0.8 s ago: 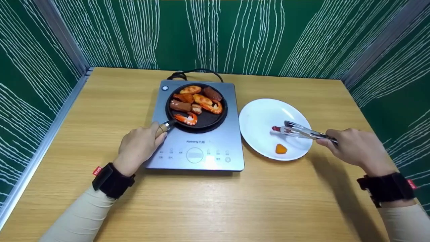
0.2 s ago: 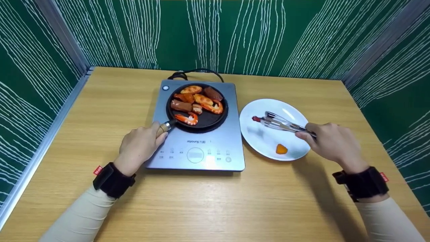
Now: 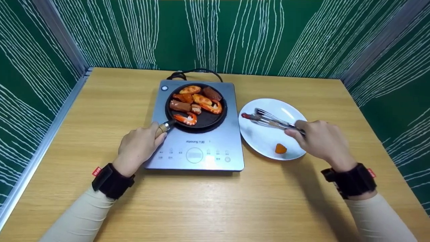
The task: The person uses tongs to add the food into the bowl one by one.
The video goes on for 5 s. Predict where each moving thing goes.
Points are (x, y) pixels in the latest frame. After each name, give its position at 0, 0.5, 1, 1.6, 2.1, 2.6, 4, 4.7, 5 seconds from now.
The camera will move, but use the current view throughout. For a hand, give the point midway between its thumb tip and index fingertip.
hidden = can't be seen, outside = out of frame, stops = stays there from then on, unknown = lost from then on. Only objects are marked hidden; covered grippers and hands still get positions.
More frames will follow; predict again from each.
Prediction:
metal tongs: (277, 122) (246, 116) (230, 115) (228, 116) (247, 113) (279, 125) (305, 151) (304, 147) (292, 139)
dark red piece of meat: (251, 117) (219, 111) (210, 111) stops
small orange food chunk: (281, 149) (281, 149) (281, 149) (281, 149) (281, 149) (281, 149) (281, 147) (282, 142) (271, 133)
right hand: (301, 133) (271, 126) (254, 122) (252, 123) (272, 124) (302, 135) (328, 159) (326, 156) (314, 147)

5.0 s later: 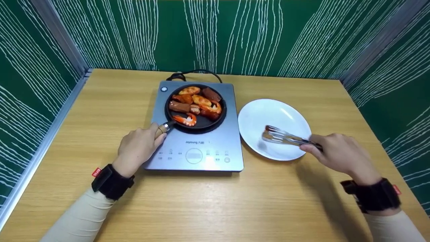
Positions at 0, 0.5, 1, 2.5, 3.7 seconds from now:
metal tongs: (291, 139) (241, 121) (221, 120) (285, 123) (281, 133)
small orange food chunk: (270, 133) (222, 117) (203, 118) stops
right hand: (313, 148) (269, 130) (246, 126) (305, 135) (301, 140)

